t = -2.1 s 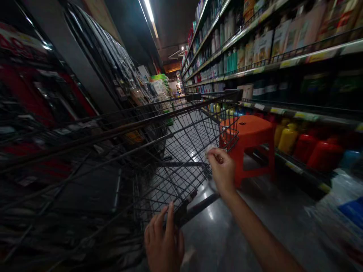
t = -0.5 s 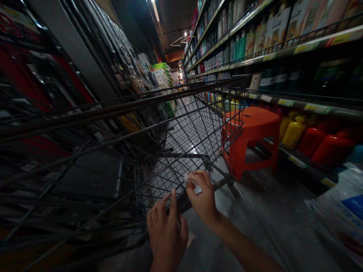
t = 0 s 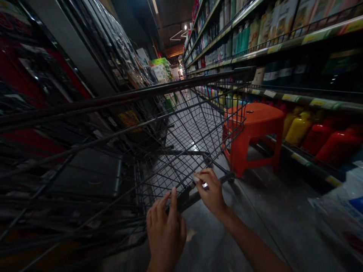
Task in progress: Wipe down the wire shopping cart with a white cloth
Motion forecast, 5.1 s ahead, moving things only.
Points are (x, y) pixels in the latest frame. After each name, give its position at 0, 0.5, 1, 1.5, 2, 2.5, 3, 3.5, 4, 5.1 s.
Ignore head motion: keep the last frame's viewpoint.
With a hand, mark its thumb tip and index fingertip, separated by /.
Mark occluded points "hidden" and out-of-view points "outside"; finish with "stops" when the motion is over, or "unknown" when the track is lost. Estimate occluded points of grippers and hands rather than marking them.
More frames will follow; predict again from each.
small white cloth: (197, 178) (210, 165) (201, 181) (211, 178) (201, 185) (204, 190) (210, 189) (216, 184) (198, 192) (213, 184)
right hand: (201, 179)/(193, 179) (213, 170)/(208, 164) (203, 187)/(197, 182) (211, 184)/(208, 179) (204, 188)/(199, 185) (209, 196)/(202, 188) (212, 195)/(204, 186) (218, 190)/(212, 181) (204, 202)/(194, 193) (215, 189)/(208, 181)

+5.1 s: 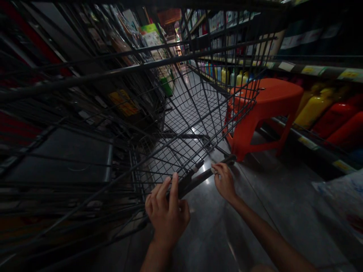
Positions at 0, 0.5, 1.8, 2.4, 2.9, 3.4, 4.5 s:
small white cloth: (214, 169) (192, 187) (205, 183) (169, 207) (194, 183) (180, 198) (211, 177)
left hand: (176, 196)/(176, 176) (176, 203)/(177, 179) (156, 243)/(161, 217) (157, 242)/(163, 219) (158, 240)/(163, 214) (161, 234)/(162, 210) (162, 235)/(167, 211)
right hand: (217, 174)/(210, 166) (199, 201)/(186, 193) (205, 187)/(200, 181) (177, 212)/(165, 205) (197, 195)/(187, 199) (186, 199)/(174, 198) (211, 184)/(205, 182)

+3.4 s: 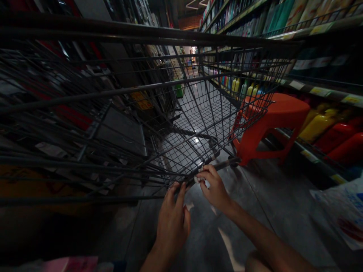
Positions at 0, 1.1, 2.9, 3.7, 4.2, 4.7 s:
small white cloth: (199, 178) (223, 169) (204, 185) (194, 188) (185, 206) (171, 222)
right hand: (203, 181)/(194, 178) (222, 174)/(217, 172) (208, 187)/(202, 184) (200, 188)/(193, 184) (191, 206)/(182, 206) (174, 223)/(167, 225)

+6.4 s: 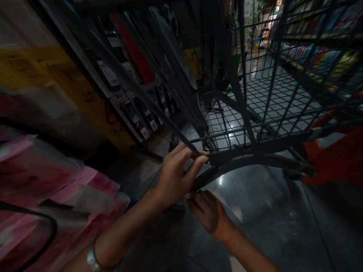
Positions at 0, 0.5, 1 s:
small white cloth: (189, 197) (252, 166) (290, 166)
left hand: (206, 157)/(208, 158) (204, 165)/(205, 155) (206, 157)/(205, 156)
right hand: (193, 201)/(187, 201) (255, 171)/(250, 162) (287, 165)/(289, 162)

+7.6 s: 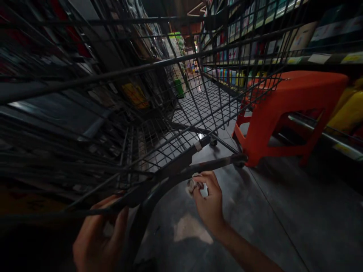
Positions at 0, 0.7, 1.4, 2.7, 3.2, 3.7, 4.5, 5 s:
small white cloth: (192, 186) (146, 211) (137, 217) (127, 259) outside (121, 269) (119, 271) (118, 271)
right hand: (198, 189)/(191, 185) (151, 221)/(141, 219) (147, 226)/(133, 217) (141, 264)/(126, 256) outside (128, 269)/(125, 259) outside outside

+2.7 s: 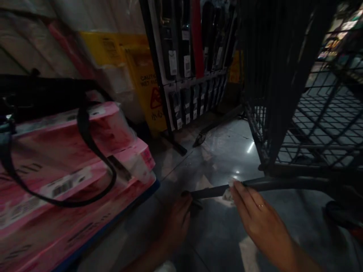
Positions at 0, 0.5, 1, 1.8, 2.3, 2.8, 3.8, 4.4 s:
small white cloth: (229, 193) (204, 197) (211, 192) (205, 190) (201, 190) (201, 190) (200, 191) (239, 185)
left hand: (187, 212)/(193, 198) (184, 221)/(194, 202) (182, 224)/(193, 204) (172, 225)/(178, 208) (177, 226)/(184, 204) (178, 226)/(189, 202) (177, 224)/(188, 201) (177, 223)/(189, 203)
right hand: (243, 207)/(227, 190) (213, 201)/(203, 195) (221, 198)/(212, 188) (179, 205)/(179, 205) (211, 201)/(200, 194) unknown

